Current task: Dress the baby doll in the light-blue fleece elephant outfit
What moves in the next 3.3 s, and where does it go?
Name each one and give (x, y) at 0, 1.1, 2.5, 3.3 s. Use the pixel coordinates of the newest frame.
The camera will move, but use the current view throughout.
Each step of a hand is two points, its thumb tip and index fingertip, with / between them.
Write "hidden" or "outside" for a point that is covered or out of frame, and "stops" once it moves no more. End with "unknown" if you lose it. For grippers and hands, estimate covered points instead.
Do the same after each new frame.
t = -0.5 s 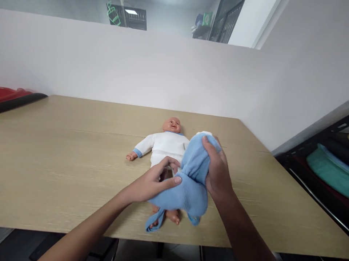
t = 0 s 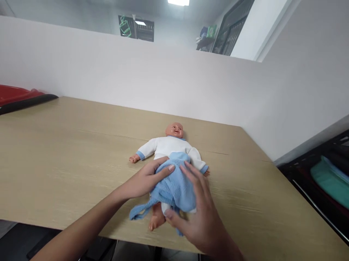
light-blue fleece elephant overalls: (173, 187) (163, 179) (167, 189) (171, 182)
left hand: (177, 167)/(178, 171) (173, 157)/(172, 153) (154, 155)/(158, 156) (161, 160)/(169, 161)
right hand: (178, 194)/(185, 165) (170, 203)/(162, 201) (174, 197)/(171, 196) (173, 170)/(169, 151)

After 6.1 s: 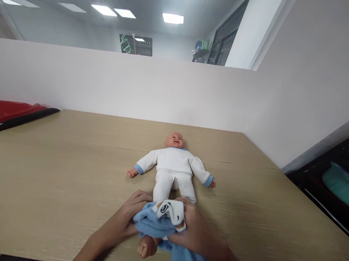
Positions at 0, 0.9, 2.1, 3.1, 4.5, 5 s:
light-blue fleece elephant overalls: (162, 221) (168, 211) (174, 209) (177, 215) (182, 237) (184, 233)
right hand: (166, 238)/(160, 215) (168, 208)/(164, 187) (191, 183)/(185, 186) (187, 209)/(181, 198) (184, 253)/(187, 244) (199, 247)/(197, 245)

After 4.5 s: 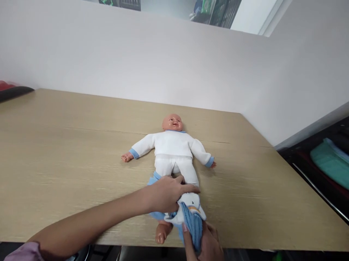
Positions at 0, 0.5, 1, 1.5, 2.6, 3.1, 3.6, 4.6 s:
light-blue fleece elephant overalls: (183, 212) (185, 210) (185, 205) (183, 199) (181, 181) (185, 179) (182, 178) (174, 163)
baby doll in white clothes: (173, 155) (173, 154) (174, 153) (174, 153) (174, 150) stops
left hand: (176, 205)/(199, 191) (190, 206)/(199, 182) (184, 207)/(197, 169) (182, 201)/(200, 168) (188, 172)/(188, 166) (188, 165)/(185, 159) (165, 169)/(166, 165) (157, 143)/(154, 146)
right hand: (185, 226)/(187, 217) (199, 220)/(197, 218) (198, 213)/(194, 207) (192, 206)/(195, 197) (198, 168)/(192, 164) (197, 155)/(192, 157) (189, 159)/(187, 154) (184, 142)/(181, 138)

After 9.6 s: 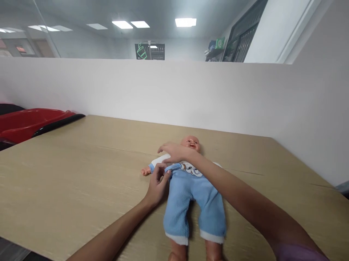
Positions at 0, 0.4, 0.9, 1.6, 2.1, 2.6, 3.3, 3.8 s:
light-blue fleece elephant overalls: (193, 193) (192, 191) (190, 192) (188, 194) (191, 196) (189, 197) (189, 202) (188, 199)
baby doll in white clothes: (191, 178) (191, 176) (188, 180) (188, 178) (189, 179) (188, 179) (187, 183) (190, 181)
right hand: (165, 161)/(159, 156) (165, 155)/(161, 151) (176, 170)/(167, 164) (165, 154)/(165, 153) (182, 153)/(183, 152) (200, 175)/(199, 173) (237, 193)/(235, 179) (214, 180)/(214, 171)

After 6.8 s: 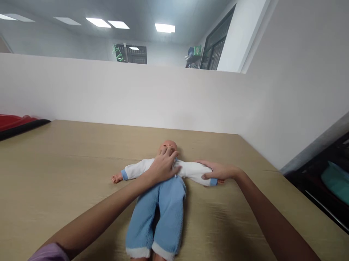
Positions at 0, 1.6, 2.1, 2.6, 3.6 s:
light-blue fleece elephant overalls: (161, 202) (131, 199) (136, 199) (139, 201) (143, 197)
baby doll in white clothes: (165, 183) (146, 172) (148, 171) (151, 172) (151, 173)
right hand: (202, 177)/(192, 164) (146, 181)/(152, 174) (155, 175)/(155, 162) (159, 176)/(161, 180) (161, 168)/(164, 165)

